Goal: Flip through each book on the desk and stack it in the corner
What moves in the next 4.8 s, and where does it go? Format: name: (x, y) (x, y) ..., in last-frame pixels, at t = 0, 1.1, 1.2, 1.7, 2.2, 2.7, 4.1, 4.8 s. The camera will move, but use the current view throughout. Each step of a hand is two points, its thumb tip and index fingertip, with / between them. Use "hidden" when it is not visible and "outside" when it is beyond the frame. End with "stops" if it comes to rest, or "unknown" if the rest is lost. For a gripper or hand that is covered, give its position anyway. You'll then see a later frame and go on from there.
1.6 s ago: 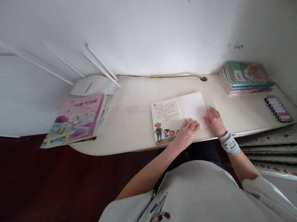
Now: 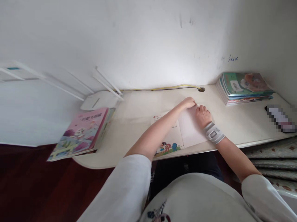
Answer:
yellow picture book with house on cover: (180, 131) (182, 126) (182, 125) (181, 126) (181, 127) (182, 125) (185, 123) (207, 125)
clear plastic book cover: (174, 130) (174, 128) (174, 128) (163, 131) stops
left hand: (195, 106)/(195, 108) (197, 102)/(200, 104) (192, 99)/(195, 100) (156, 111)/(159, 108) (159, 109)/(162, 108) (155, 117)/(156, 109) (165, 120)/(169, 118) (196, 121)/(196, 114)
right hand: (199, 111)/(198, 110) (202, 110)/(201, 110) (202, 111)/(201, 110) (180, 129)/(180, 118) (173, 149)/(169, 132) (173, 146)/(174, 129) (184, 142)/(185, 125) (224, 114)/(219, 110)

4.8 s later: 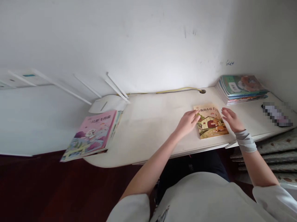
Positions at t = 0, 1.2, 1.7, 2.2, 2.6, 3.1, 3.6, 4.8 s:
yellow picture book with house on cover: (211, 121) (207, 119) (208, 119) (204, 120) (205, 120) stops
left hand: (201, 117)/(200, 112) (200, 132)/(198, 119) (183, 132)/(182, 122) (186, 132)/(185, 123) (186, 133)/(186, 124) (186, 132)/(185, 124) (186, 132)/(185, 123) (198, 141)/(192, 124)
right hand: (225, 111)/(220, 108) (197, 129)/(188, 121) (195, 132)/(191, 126) (190, 130)/(186, 124) (188, 114)/(187, 104) (191, 115)/(192, 109) (191, 116)/(193, 110) (190, 113)/(190, 109)

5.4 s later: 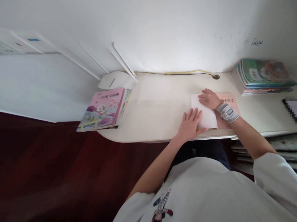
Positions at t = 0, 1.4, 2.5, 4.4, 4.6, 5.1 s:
yellow picture book with house on cover: (215, 111) (214, 112) (214, 111) (225, 108) (224, 109) (224, 113)
clear plastic book cover: (203, 110) (208, 112) (213, 111) (226, 108) (226, 109) (225, 112)
left hand: (205, 125)/(200, 110) (180, 100)/(183, 99) (207, 130)/(211, 124) (249, 122)/(239, 101) (248, 123)/(240, 104) (225, 105)/(218, 91)
right hand: (200, 100)/(199, 97) (201, 100)/(199, 97) (199, 104)/(199, 94) (255, 102)/(236, 101) (260, 101)/(236, 103) (242, 114)/(239, 114)

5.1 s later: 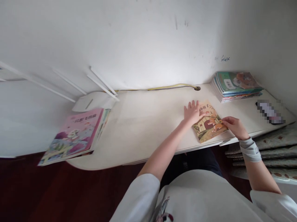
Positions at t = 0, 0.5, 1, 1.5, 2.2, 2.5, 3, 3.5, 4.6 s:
yellow picture book with house on cover: (207, 121) (189, 127) (189, 126) (188, 123) (185, 124) (188, 124) (187, 124) (186, 124) (184, 124)
clear plastic book cover: (207, 121) (189, 127) (188, 126) (188, 123) (185, 124) (188, 124) (187, 124) (185, 124) (184, 124)
left hand: (206, 114)/(199, 102) (172, 116)/(170, 118) (171, 112)/(172, 113) (166, 111)/(167, 111) (190, 124)/(185, 113) (185, 122)/(181, 114) (187, 121)/(184, 113) (188, 122)/(186, 113) (166, 114)/(162, 110)
right hand: (222, 121)/(221, 121) (198, 110)/(199, 112) (205, 112)/(204, 113) (201, 107)/(200, 107) (188, 114)/(189, 107) (189, 121)/(190, 111) (189, 114)/(190, 108) (185, 120)/(187, 112) (186, 115)/(183, 109)

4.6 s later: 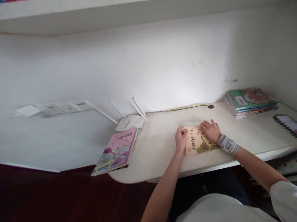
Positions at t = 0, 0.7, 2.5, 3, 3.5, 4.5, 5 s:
yellow picture book with house on cover: (203, 139) (204, 137) (254, 91) (250, 92) (246, 94) stops
clear plastic book cover: (203, 139) (204, 137) (254, 91) (250, 92) (246, 94) stops
clear plastic book cover: hidden hidden hidden hidden hidden (159, 126) (194, 104)
left hand: (186, 130)/(183, 126) (186, 128)/(186, 133) (205, 153)/(205, 148) (205, 152)/(205, 149) (207, 153)/(208, 150) (171, 125)/(169, 123) (193, 121)/(199, 116)
right hand: (204, 130)/(201, 124) (213, 119)/(215, 124) (266, 87)/(265, 88) unknown

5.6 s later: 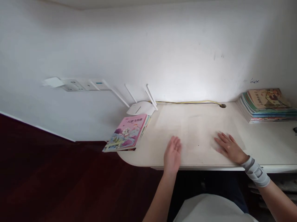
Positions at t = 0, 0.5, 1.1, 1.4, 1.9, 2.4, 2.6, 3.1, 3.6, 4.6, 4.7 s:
pink picture book: (127, 132) (127, 132) (132, 133) (133, 134) (148, 129) (195, 127) (196, 128) (197, 132) (198, 132) (202, 130) (202, 130)
right hand: (219, 149)/(215, 140) (221, 148)/(218, 139) (220, 148)/(219, 140) (221, 148)/(219, 141) (221, 148)/(219, 141) (219, 148)/(217, 135) (211, 150)/(209, 137) (211, 150)/(210, 140) (211, 150)/(210, 140) (238, 142)/(232, 135) (238, 142)/(232, 135)

